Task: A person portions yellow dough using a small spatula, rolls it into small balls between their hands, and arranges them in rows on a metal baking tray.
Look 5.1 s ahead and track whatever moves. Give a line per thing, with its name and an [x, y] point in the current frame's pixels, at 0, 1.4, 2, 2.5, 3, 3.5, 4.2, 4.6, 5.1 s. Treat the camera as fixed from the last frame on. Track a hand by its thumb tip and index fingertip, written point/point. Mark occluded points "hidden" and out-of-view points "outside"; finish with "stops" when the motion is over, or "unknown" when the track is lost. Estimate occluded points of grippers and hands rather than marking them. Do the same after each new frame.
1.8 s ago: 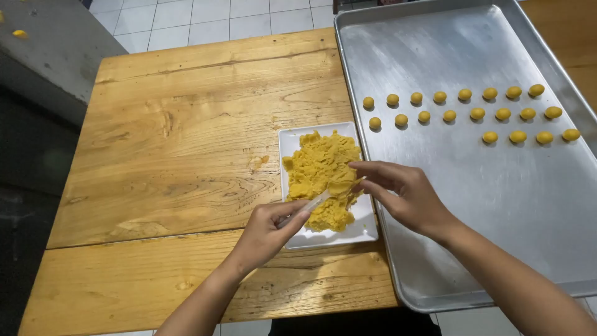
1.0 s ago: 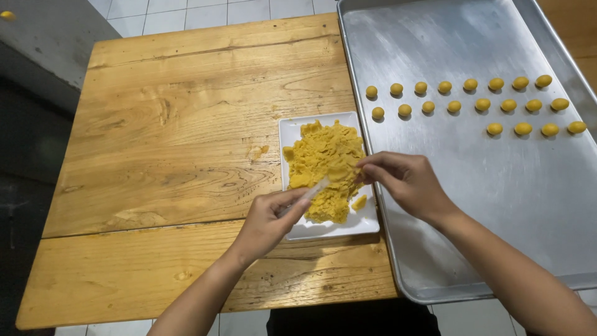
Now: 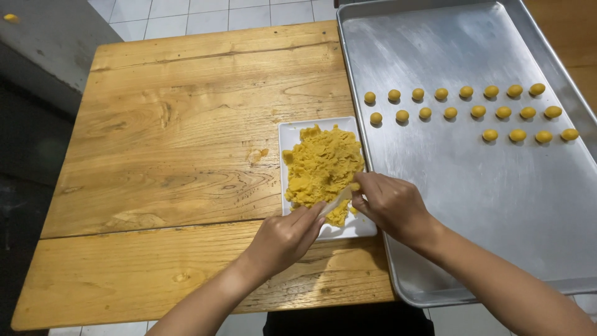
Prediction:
translucent plastic spoon: [334, 203] hidden [319, 269] stops
yellow dough ball: [355, 186] [339, 159] hidden hidden hidden hidden hidden hidden hidden
left hand: [319, 219]/[327, 204] [332, 105]/[360, 102] [314, 143]/[363, 115] [301, 137]/[360, 109] [323, 137]/[372, 117] [332, 146]/[381, 128] [298, 211]/[350, 150] [358, 168]/[401, 145] [317, 157]/[376, 121]
right hand: [355, 188]/[356, 181] [338, 166]/[343, 146] [309, 227]/[304, 152] [306, 285]/[275, 195] [311, 284]/[273, 209] [314, 295]/[269, 227] [340, 236]/[301, 167] [341, 256]/[298, 191] [344, 262]/[313, 199]

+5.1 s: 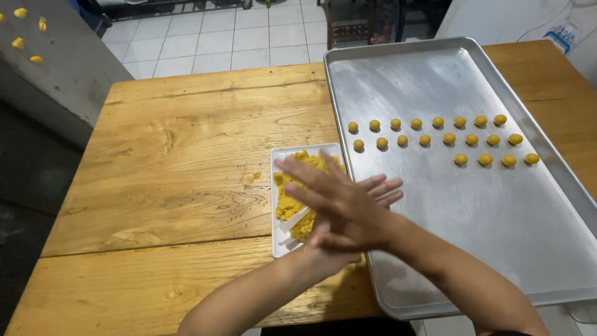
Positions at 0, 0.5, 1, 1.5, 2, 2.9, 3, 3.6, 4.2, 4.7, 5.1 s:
yellow dough ball: hidden hidden hidden hidden hidden hidden hidden hidden hidden [317, 181] [321, 166]
left hand: [295, 165]/[344, 137] [347, 178]/[380, 171] [329, 178]/[368, 152] [334, 182]/[384, 174] [338, 176]/[385, 175] [299, 167]/[338, 146] [318, 185]/[362, 161] [329, 182]/[373, 168] [317, 193]/[370, 167] [305, 136]/[342, 134] [302, 133]/[344, 129]
right hand: [311, 245]/[285, 190] [315, 229]/[290, 166] [310, 233]/[276, 178] [300, 275]/[262, 212] [294, 304]/[250, 243] [303, 259]/[266, 199] [295, 282]/[256, 224] [297, 241]/[266, 188] [299, 233]/[267, 179] [325, 172]/[309, 160] [317, 175]/[312, 155]

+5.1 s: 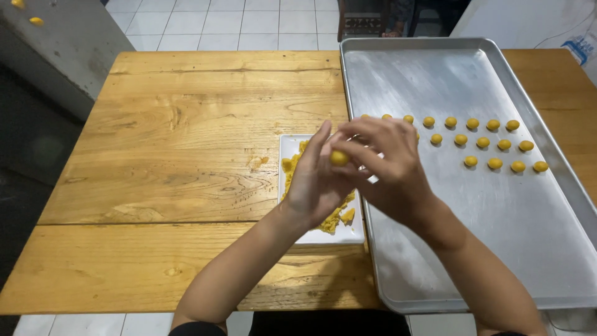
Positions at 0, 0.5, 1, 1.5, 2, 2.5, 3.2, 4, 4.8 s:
yellow dough ball: [340, 157] [358, 145] [354, 148] [352, 151] [350, 146] [347, 153] stops
left hand: [325, 120]/[366, 121] [359, 140]/[372, 126] [350, 146]/[365, 126] [343, 148]/[365, 124] [344, 143]/[359, 120] [337, 156]/[359, 128] [333, 159]/[358, 116] [340, 162]/[357, 115] [341, 155]/[354, 123]
right hand: [335, 165]/[333, 144] [350, 152]/[355, 123] [344, 157]/[351, 126] [345, 155]/[348, 134] [344, 151]/[348, 131] [341, 159]/[348, 134] [341, 164]/[357, 112] [342, 167]/[347, 115] [343, 162]/[350, 118]

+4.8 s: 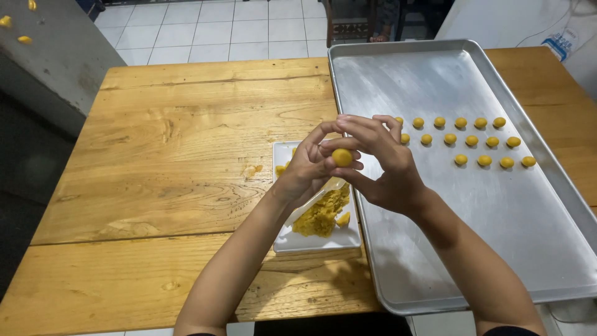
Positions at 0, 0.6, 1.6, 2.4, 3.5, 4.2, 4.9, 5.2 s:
translucent plastic spoon: [315, 200] [315, 200] [315, 200] [315, 200] [328, 186] [324, 178] [301, 178] [302, 176]
yellow dough ball: [341, 158] [345, 156] [440, 157] stops
left hand: [332, 162]/[344, 129] [333, 157]/[346, 132] [401, 205]/[421, 213] [389, 186]/[402, 185] [301, 203]/[312, 198] [319, 200]/[309, 191] [300, 193]/[304, 188] [301, 192]/[312, 182]
right hand: [335, 169]/[339, 125] [338, 168]/[342, 117] [436, 162]/[440, 145] [454, 150]/[449, 143] [417, 170]/[417, 151] [324, 236]/[332, 219] [324, 229]/[322, 210] [332, 223]/[322, 205]

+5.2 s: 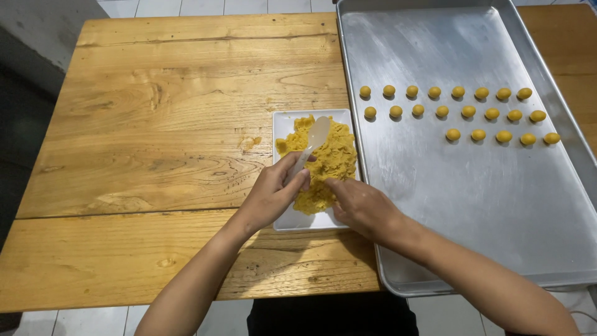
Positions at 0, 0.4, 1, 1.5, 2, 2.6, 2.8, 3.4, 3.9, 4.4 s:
translucent plastic spoon: [306, 154] [307, 154] [307, 155] [305, 154] [304, 155] [300, 150] [301, 157] [344, 216] [363, 248] [315, 174]
small lump of yellow dough: hidden hidden hidden hidden hidden hidden hidden [346, 193] [348, 188] [363, 173]
left hand: [304, 171]/[316, 160] [305, 175]/[316, 164] [306, 173]/[316, 164] [305, 173]/[314, 161] [305, 173]/[314, 161] [301, 182]/[305, 172] [304, 193]/[304, 182] [309, 219]/[325, 216] [318, 238]/[338, 241] [308, 189]/[310, 183]
right hand: [335, 203]/[326, 183] [346, 198]/[339, 190] [352, 214]/[340, 201] [347, 205]/[336, 204] [330, 203]/[318, 197] [340, 185]/[330, 169] [330, 203]/[321, 199] [343, 207]/[331, 185] [347, 198]/[337, 182] [360, 183]/[347, 164]

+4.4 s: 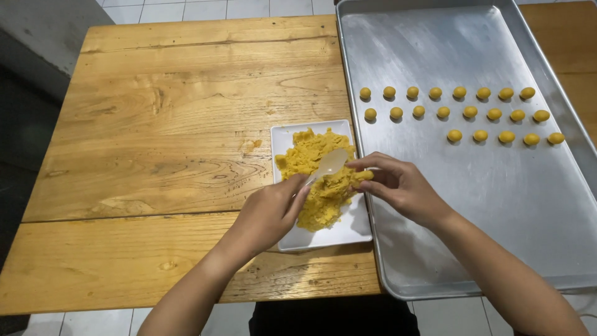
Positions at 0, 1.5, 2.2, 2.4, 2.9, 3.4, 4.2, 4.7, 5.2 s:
translucent plastic spoon: [314, 176] [335, 198] [338, 198] [338, 198] [338, 198] [333, 197] [323, 189] [339, 198] [315, 165]
small lump of yellow dough: [362, 175] [355, 188] [363, 185] [361, 185] [360, 187] [353, 183] [345, 176] [356, 180] [380, 156]
left hand: [307, 192]/[309, 186] [324, 210]/[332, 196] [326, 212]/[333, 199] [325, 211]/[332, 199] [326, 210]/[332, 199] [322, 207]/[326, 197] [315, 200]/[320, 186] [331, 218]/[333, 196] [308, 182]/[308, 165]
right hand: [359, 185]/[346, 166] [361, 191]/[350, 179] [352, 192]/[345, 183] [352, 198]/[344, 179] [356, 197]/[342, 172] [359, 178]/[351, 171] [364, 176]/[353, 152] [346, 184]/[358, 170] [378, 161]/[375, 139]

